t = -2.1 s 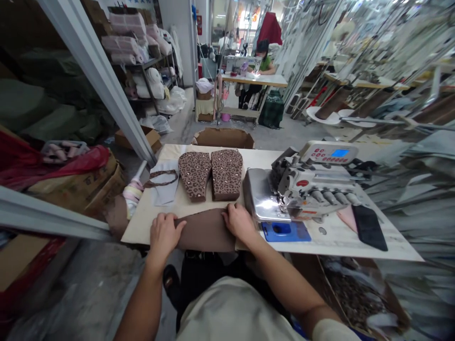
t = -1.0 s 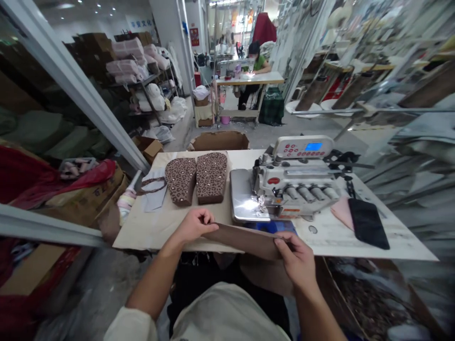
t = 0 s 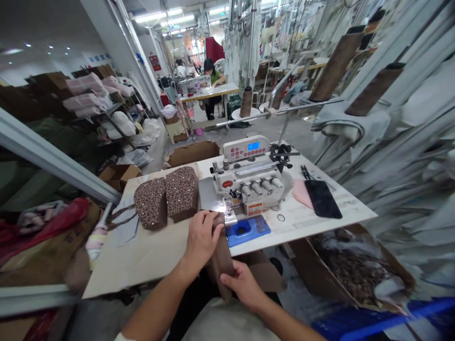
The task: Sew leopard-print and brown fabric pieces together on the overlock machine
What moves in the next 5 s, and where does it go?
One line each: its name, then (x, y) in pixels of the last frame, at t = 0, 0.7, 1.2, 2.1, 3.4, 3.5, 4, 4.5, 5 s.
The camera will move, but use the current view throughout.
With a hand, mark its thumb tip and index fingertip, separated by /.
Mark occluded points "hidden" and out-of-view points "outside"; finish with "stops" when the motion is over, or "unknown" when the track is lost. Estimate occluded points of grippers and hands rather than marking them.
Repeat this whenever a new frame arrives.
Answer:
brown fabric piece: (222, 260) (231, 255) (221, 221) (213, 203) (212, 223) (212, 226) (254, 237) (266, 285) (257, 278)
left hand: (219, 223)/(219, 216) (226, 234)/(231, 223) (220, 239)/(235, 228) (221, 224)/(227, 222) (204, 238)/(202, 212) (202, 239)/(202, 217) (267, 286)/(264, 242) (243, 304)/(252, 302) (233, 284)/(240, 274)
right hand: (220, 276)/(217, 272) (230, 275)/(226, 275) (225, 243)/(224, 240) (224, 231)/(223, 236) (230, 229)/(229, 233) (231, 229)/(230, 233) (241, 297)/(238, 289) (282, 283)/(284, 286) (273, 282)/(285, 296)

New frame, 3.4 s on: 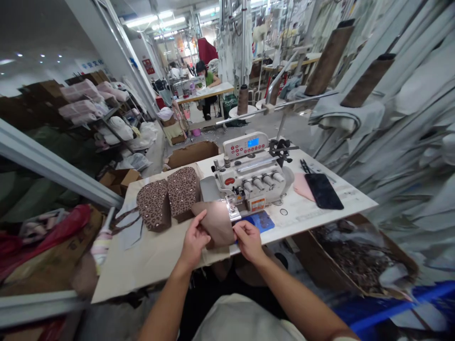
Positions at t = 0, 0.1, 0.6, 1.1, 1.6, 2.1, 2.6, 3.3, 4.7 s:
brown fabric piece: (216, 222) (216, 225) (258, 233) (273, 280) (263, 274) (255, 271) hidden hidden hidden
leopard-print fabric piece: hidden hidden hidden hidden (154, 202) (154, 202) (152, 202) (170, 240) (166, 256)
brown-backed leopard fabric piece: hidden hidden hidden hidden hidden (183, 191) (183, 191) (183, 191) (177, 311)
left hand: (209, 236)/(205, 211) (208, 238)/(206, 216) (274, 280)/(269, 237) (251, 300)/(260, 298) (240, 281)/(246, 272) (203, 267)/(209, 258) (148, 217)/(153, 217) (142, 257)/(152, 247) (152, 310)/(159, 311)
right hand: (234, 226)/(233, 230) (235, 226)/(234, 231) (250, 292)/(246, 285) (289, 277)/(291, 280) (280, 277)/(292, 290) (274, 288)/(269, 289) (242, 283)/(239, 289) (190, 241)/(184, 244) (200, 284)/(195, 285)

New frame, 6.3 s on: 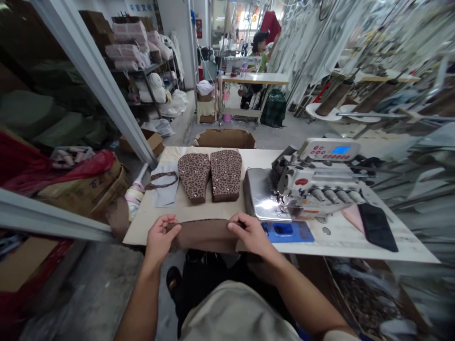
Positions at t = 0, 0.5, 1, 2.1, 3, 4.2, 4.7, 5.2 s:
brown-backed leopard fabric piece: (205, 235) (247, 237) (286, 249) (278, 246) (267, 195) (263, 197) (272, 225) (320, 276)
left hand: (180, 224)/(174, 218) (222, 220)/(212, 213) (264, 236)/(251, 227) (280, 226)/(292, 217) (277, 220)/(280, 220) (255, 210)/(252, 188) (265, 239)/(272, 225) (298, 293)/(303, 287)
right hand: (230, 223)/(231, 228) (278, 235)/(278, 241) (320, 249)/(315, 250) (272, 266)/(261, 267) (273, 225)/(267, 229) (287, 225)/(280, 229) (294, 254)/(288, 256) (317, 286)/(302, 281)

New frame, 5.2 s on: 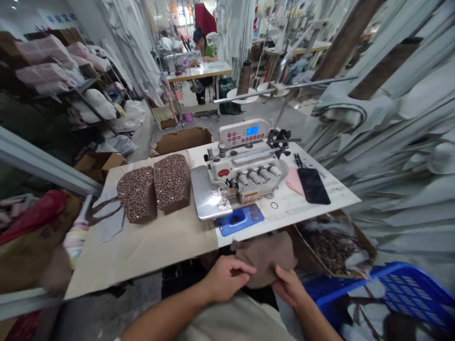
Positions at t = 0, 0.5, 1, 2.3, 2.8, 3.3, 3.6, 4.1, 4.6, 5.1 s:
brown-backed leopard fabric piece: (264, 257) (248, 258) (234, 265) hidden hidden hidden hidden hidden hidden hidden
leopard-print fabric piece: (136, 189) (136, 189) (136, 189) (139, 261) (156, 249) (158, 245) (158, 245) (158, 245) hidden hidden
brown-backed leopard fabric piece: hidden hidden (170, 180) (170, 180) (170, 180) (170, 176) (170, 181) (167, 268) (163, 250) (165, 249)
left hand: (249, 281)/(255, 272) (228, 268)/(235, 259) (224, 276)/(228, 263) (117, 262)/(123, 252) (127, 251)/(140, 241) (174, 200)/(175, 200) (165, 196)/(170, 196) (129, 268)/(135, 268) (129, 261)/(136, 256) (131, 258)/(137, 255)
right hand: (268, 265)/(260, 263) (265, 259)/(271, 268) (242, 258)/(243, 254) (174, 245)/(162, 245) (179, 265)/(182, 260) (188, 255)/(190, 257) (190, 251)/(184, 227) (181, 256)/(181, 252) (186, 229)/(184, 222) (188, 228)/(187, 222)

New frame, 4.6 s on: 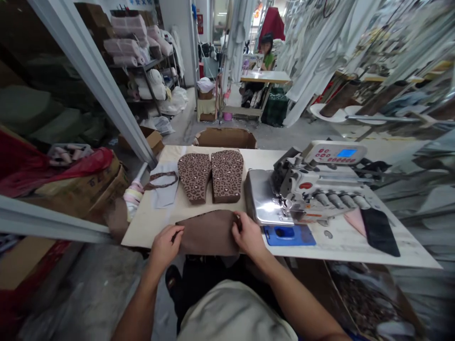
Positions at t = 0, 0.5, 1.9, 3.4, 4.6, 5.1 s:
brown-backed leopard fabric piece: (208, 233) (207, 233) (279, 247) (274, 204) (269, 192) (263, 218)
left hand: (181, 231)/(185, 229) (181, 229)/(185, 228) (264, 222)/(248, 214) (282, 224)/(287, 224) (280, 215)/(284, 218) (252, 221)/(252, 201)
right hand: (236, 223)/(233, 215) (235, 222)/(233, 216) (310, 252)/(300, 257) (277, 235)/(269, 234) (287, 227)/(280, 228) (285, 228)/(280, 230)

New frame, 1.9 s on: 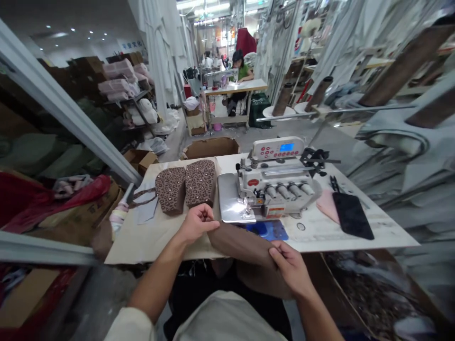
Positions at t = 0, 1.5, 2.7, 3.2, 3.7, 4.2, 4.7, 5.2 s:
brown-backed leopard fabric piece: (242, 245) (237, 205) (231, 194) (230, 220) (271, 242) (273, 292) (265, 275) (259, 270)
left hand: (221, 223)/(210, 218) (242, 223)/(248, 222) (240, 214)/(246, 217) (219, 225)/(219, 205) (274, 287)/(281, 249) (256, 313)/(262, 313) (238, 273)/(245, 270) (224, 312)/(244, 327)
right hand: (269, 246)/(266, 254) (237, 234)/(236, 234) (248, 225)/(246, 227) (248, 226)/(247, 230) (244, 302)/(242, 296) (297, 293)/(295, 295) (280, 285)/(290, 300) (277, 259)/(275, 260)

